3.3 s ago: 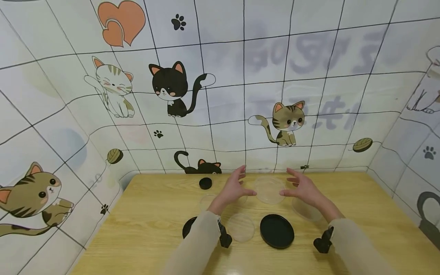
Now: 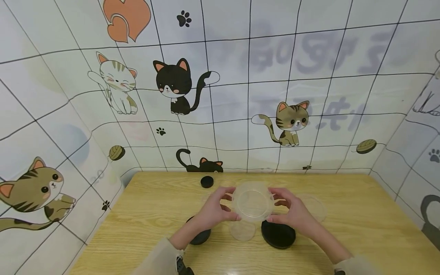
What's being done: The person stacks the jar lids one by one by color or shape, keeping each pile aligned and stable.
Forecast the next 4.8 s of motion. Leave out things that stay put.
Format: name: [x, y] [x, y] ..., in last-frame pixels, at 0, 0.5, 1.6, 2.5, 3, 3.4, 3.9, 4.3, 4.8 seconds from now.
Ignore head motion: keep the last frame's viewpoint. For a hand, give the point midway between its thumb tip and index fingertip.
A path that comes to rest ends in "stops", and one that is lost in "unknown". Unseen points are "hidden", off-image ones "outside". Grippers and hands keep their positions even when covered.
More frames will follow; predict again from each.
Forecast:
largest clear plastic lid: [252, 202] [244, 218] [222, 257] stops
left hand: [242, 203] [232, 220] [211, 256] [208, 260] [207, 261] [204, 260] [224, 238] [259, 209] [287, 190]
right hand: [270, 202] [262, 219] [244, 256] [242, 258] [241, 258] [245, 255] [276, 223] [307, 205] [327, 197]

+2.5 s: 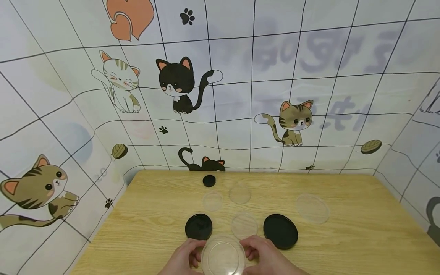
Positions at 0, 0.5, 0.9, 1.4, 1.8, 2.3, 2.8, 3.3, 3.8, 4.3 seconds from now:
left hand: [210, 260] [209, 261] [206, 259] [226, 238] [261, 209] [290, 190] [299, 190] [300, 198] [300, 202] [301, 204]
right hand: [244, 258] [243, 258] [246, 255] [279, 223] [310, 206] [331, 198] [337, 204] [329, 209] [324, 211] [323, 211]

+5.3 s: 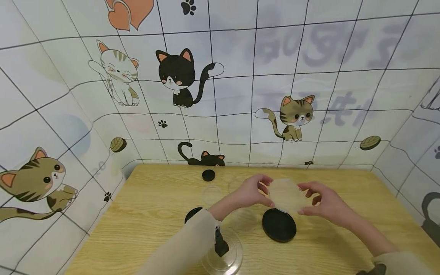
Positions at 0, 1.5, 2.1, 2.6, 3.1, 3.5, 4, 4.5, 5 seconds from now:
large clear plastic lid: [287, 195] [221, 241] [218, 249] stops
left hand: [277, 193] [213, 242] [208, 252] [208, 253] [207, 252] [203, 236] [211, 218] [234, 212] [238, 214]
right hand: [300, 198] [236, 240] [233, 249] [231, 250] [231, 250] [238, 238] [250, 220] [253, 213] [253, 218]

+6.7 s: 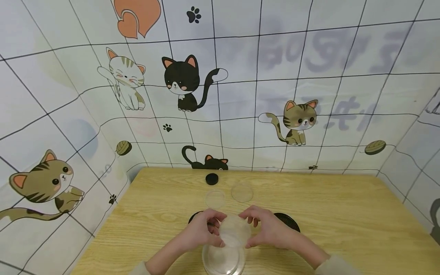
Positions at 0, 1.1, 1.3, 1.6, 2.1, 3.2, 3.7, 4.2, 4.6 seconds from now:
medium clear plastic lid: [234, 231] [219, 253] stops
left hand: [227, 231] [213, 257] [213, 258] [212, 257] [213, 254] [229, 192] [233, 184] [237, 186] [242, 189]
right hand: [244, 231] [230, 251] [229, 253] [229, 253] [229, 250] [250, 193] [251, 185] [253, 190] [257, 193]

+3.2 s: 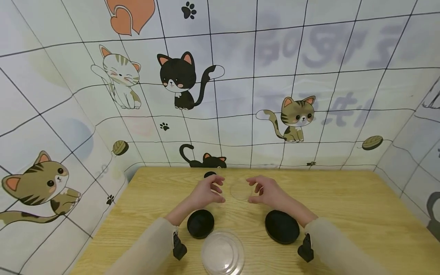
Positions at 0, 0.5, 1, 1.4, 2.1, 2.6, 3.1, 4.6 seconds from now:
small clear plastic lid: [241, 189] [241, 189] [241, 189] [244, 188] [246, 190] [239, 203] [226, 227] [217, 251]
left hand: [228, 190] [231, 182] [236, 184] [240, 187] [242, 192] [233, 203] [219, 228] [212, 254]
right hand: [249, 191] [250, 183] [252, 188] [255, 190] [256, 193] [250, 205] [237, 226] [230, 250]

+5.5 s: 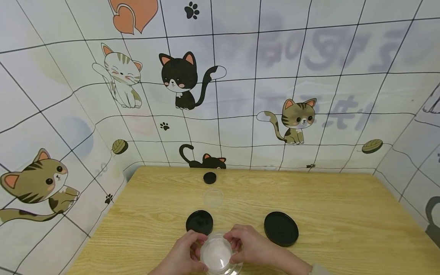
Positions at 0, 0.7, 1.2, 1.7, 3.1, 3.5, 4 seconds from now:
left hand: [211, 256] [211, 256] [209, 245] [205, 202] [209, 199] stops
right hand: [229, 252] [229, 252] [228, 242] [227, 202] stops

